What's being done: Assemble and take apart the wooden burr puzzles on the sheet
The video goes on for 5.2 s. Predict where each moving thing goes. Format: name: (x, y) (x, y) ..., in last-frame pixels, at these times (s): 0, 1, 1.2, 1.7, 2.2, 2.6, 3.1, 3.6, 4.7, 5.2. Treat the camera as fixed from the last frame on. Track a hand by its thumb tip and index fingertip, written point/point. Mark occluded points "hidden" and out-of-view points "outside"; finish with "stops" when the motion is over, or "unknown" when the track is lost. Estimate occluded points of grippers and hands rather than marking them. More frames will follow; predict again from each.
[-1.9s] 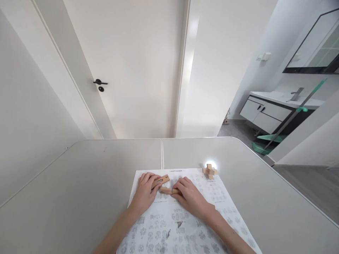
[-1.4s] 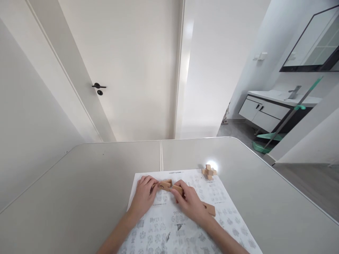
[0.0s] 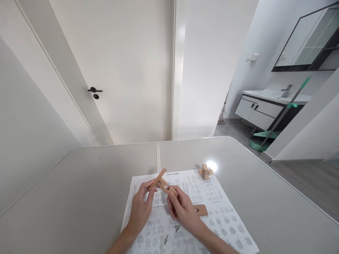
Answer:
reddish-brown slotted wooden puzzle piece: (157, 179) (158, 179) (160, 181) (166, 187) (166, 187) (166, 187) (168, 189) (162, 182) (159, 180) (159, 181)
reddish-brown notched wooden puzzle piece: (166, 187) (166, 189) (167, 188) (166, 187) (166, 187) (166, 187) (166, 188) (160, 182) stops
reddish-brown flat wooden puzzle piece: (199, 210) (199, 210) (199, 210) (199, 210) (199, 210) (199, 210) (199, 210) (199, 210) (199, 210) (186, 206)
left hand: (154, 189)/(155, 184) (154, 188)/(157, 179) (156, 190)/(159, 180) (161, 195)/(164, 186) (161, 196)/(164, 187) (161, 196)/(165, 187) (161, 197)/(166, 190) (156, 189)/(160, 182) (155, 187)/(158, 180) (162, 191)/(158, 180)
right hand: (170, 192)/(168, 199) (168, 194)/(167, 206) (168, 194)/(169, 208) (168, 194)/(169, 207) (167, 194)/(169, 208) (167, 194)/(169, 208) (166, 196)/(169, 210) (169, 192)/(164, 197) (174, 206)/(182, 206) (179, 216)/(185, 209)

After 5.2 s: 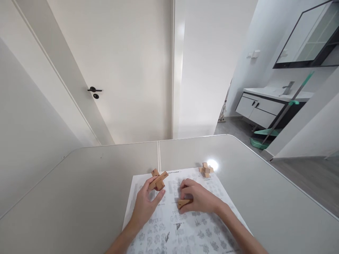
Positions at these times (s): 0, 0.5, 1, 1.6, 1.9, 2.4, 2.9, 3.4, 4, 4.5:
reddish-brown slotted wooden puzzle piece: (159, 179) (163, 183) (168, 188) (163, 193) (164, 193) (163, 192) (165, 189) (160, 200) (164, 201) (178, 173)
reddish-brown notched wooden puzzle piece: (158, 180) (161, 183) (165, 188) (168, 192) (168, 192) (166, 190) (166, 190) (166, 194) (164, 204) (178, 173)
reddish-brown flat wooden puzzle piece: (186, 203) (184, 181) (182, 185) (179, 189) (178, 190) (171, 190) (171, 190) (170, 198) (169, 202) (179, 174)
left hand: (163, 189)/(158, 179) (166, 193)/(163, 182) (169, 199)/(168, 187) (171, 204)/(171, 191) (170, 203)/(171, 191) (168, 200)/(170, 191) (164, 191)/(170, 190) (168, 202)/(166, 179) (167, 199)/(169, 193) (161, 185)/(162, 176)
right hand: (180, 214)/(186, 206) (185, 175)/(181, 182) (182, 180)/(176, 184) (180, 184)/(174, 192) (180, 184)/(173, 185) (177, 188)/(174, 190) (177, 186)/(174, 189) (173, 192)/(172, 192) (173, 203)/(170, 208) (184, 177)/(182, 182)

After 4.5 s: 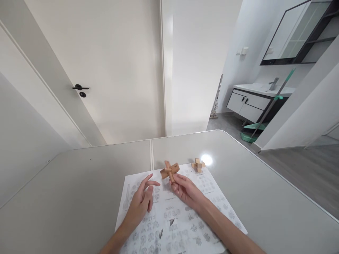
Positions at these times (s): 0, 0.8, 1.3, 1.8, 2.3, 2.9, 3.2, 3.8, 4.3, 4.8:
reddish-brown slotted wooden puzzle piece: (170, 171) (183, 163) stops
reddish-brown notched wooden puzzle piece: (170, 171) (184, 165) stops
reddish-brown flat wooden puzzle piece: (171, 172) (185, 165) stops
pale notched wooden puzzle block: (198, 165) (198, 165) (198, 165) (198, 165) (198, 165) (198, 165) (198, 164) (197, 166) (189, 172) (164, 203)
pale notched wooden puzzle block: (198, 166) (198, 166) (198, 166) (198, 166) (198, 166) (198, 166) (198, 166) (198, 167) (189, 173) (165, 205)
pale notched wooden puzzle block: (199, 165) (199, 165) (199, 165) (199, 165) (199, 165) (199, 165) (200, 166) (199, 167) (191, 173) (165, 204)
left hand: (152, 186)/(154, 176) (156, 188)/(157, 195) (140, 183)/(128, 196) (142, 186)/(128, 197) (140, 185)/(127, 196) (122, 181)/(131, 168) (123, 178)/(128, 167) (127, 176)/(131, 168) (152, 192)/(153, 183) (169, 222)/(168, 193)
right hand: (175, 175)/(174, 180) (180, 167)/(180, 174) (169, 187)/(181, 195) (170, 189)/(181, 194) (168, 189)/(181, 194) (179, 180)/(177, 172) (197, 166)/(196, 161) (197, 170)/(197, 166) (193, 178)/(191, 174) (171, 208)/(168, 205)

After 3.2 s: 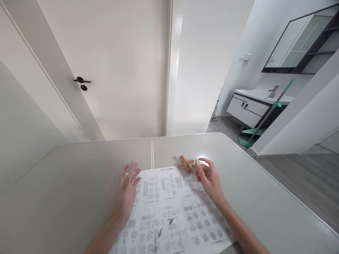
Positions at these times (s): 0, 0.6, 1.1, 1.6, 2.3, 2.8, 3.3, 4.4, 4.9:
pale notched wooden puzzle block: (198, 165) (197, 167) (189, 172) (165, 202) (162, 203) (163, 201) (165, 202) (139, 179) (138, 181)
pale notched wooden puzzle block: (199, 167) (197, 168) (189, 173) (164, 204) (162, 205) (161, 202) (161, 201) (169, 186) (167, 192)
pale notched wooden puzzle block: (200, 167) (198, 168) (191, 173) (165, 203) (164, 208) (165, 202) (164, 203) (170, 189) (168, 196)
left hand: (126, 174)/(130, 164) (129, 173)/(132, 165) (153, 190)/(155, 181) (170, 220)/(169, 191) (168, 218)/(166, 197) (169, 216)/(167, 192) (173, 223)/(169, 192) (143, 183)/(137, 175) (163, 203)/(159, 178)
right hand: (199, 167)/(198, 162) (198, 171)/(197, 166) (194, 178)/(193, 174) (172, 207)/(169, 203) (174, 208)/(169, 206) (171, 207)/(170, 202) (170, 208)/(170, 205) (179, 189)/(180, 192) (177, 193)/(178, 197)

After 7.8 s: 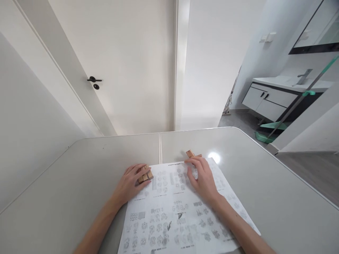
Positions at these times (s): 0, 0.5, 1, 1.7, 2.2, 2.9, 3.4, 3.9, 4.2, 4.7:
reddish-brown slotted wooden puzzle piece: (191, 155) (192, 158) (192, 157) (171, 179) (169, 191) (168, 192) (163, 189) (162, 185) (162, 186) (164, 191)
reddish-brown notched wooden puzzle piece: (194, 157) (193, 159) (193, 158) (171, 175) (168, 184) (165, 186) (164, 183) (163, 183) (163, 185) (164, 190)
reddish-brown flat wooden puzzle piece: (192, 156) (193, 159) (192, 158) (171, 173) (168, 182) (168, 184) (166, 183) (160, 182) (160, 183) (165, 189)
left hand: (148, 180)/(151, 169) (148, 178)/(149, 169) (147, 177)/(146, 168) (162, 184)/(163, 175) (163, 188)/(165, 188) (171, 201)/(167, 174) (168, 198)/(163, 169) (167, 194)/(167, 174) (168, 197)/(166, 173) (169, 203)/(167, 173)
right hand: (190, 168)/(186, 163) (194, 164)/(194, 159) (194, 163)/(195, 162) (182, 173)/(180, 177) (177, 185)/(174, 188) (176, 187)/(173, 190) (173, 187)/(172, 192) (170, 189)/(170, 193) (170, 189)/(171, 194) (174, 182)/(175, 191)

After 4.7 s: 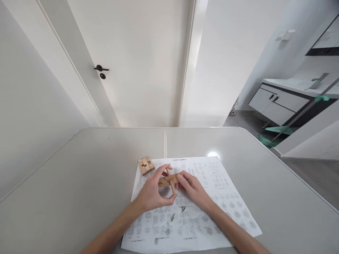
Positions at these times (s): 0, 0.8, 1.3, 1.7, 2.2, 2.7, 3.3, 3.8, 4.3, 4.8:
reddish-brown slotted wooden puzzle piece: (171, 182) (172, 183) (172, 178) (170, 173) (170, 176) (171, 174) (170, 174) (170, 173) (173, 175) (183, 164)
reddish-brown notched wooden puzzle piece: (169, 181) (168, 184) (168, 181) (167, 178) (167, 178) (166, 176) (167, 177) (166, 179) (170, 173) (181, 163)
reddish-brown flat wooden puzzle piece: (172, 180) (173, 182) (172, 181) (170, 180) (169, 181) (170, 179) (169, 179) (169, 178) (148, 158) (160, 175)
left hand: (173, 195)/(172, 165) (173, 197)/(175, 168) (176, 199)/(170, 160) (172, 189)/(165, 159) (171, 192)/(165, 160) (172, 189)/(167, 162) (172, 190)/(168, 163) (170, 188)/(167, 161) (152, 163)/(145, 151) (163, 185)/(161, 163)
right hand: (179, 175)/(179, 184) (179, 178)/(175, 178) (179, 178)/(176, 177) (179, 179)/(175, 177) (178, 181)/(175, 181) (177, 180)/(176, 182) (176, 179)/(175, 187) (175, 181)/(171, 189) (179, 175)/(174, 184) (189, 166)/(183, 174)

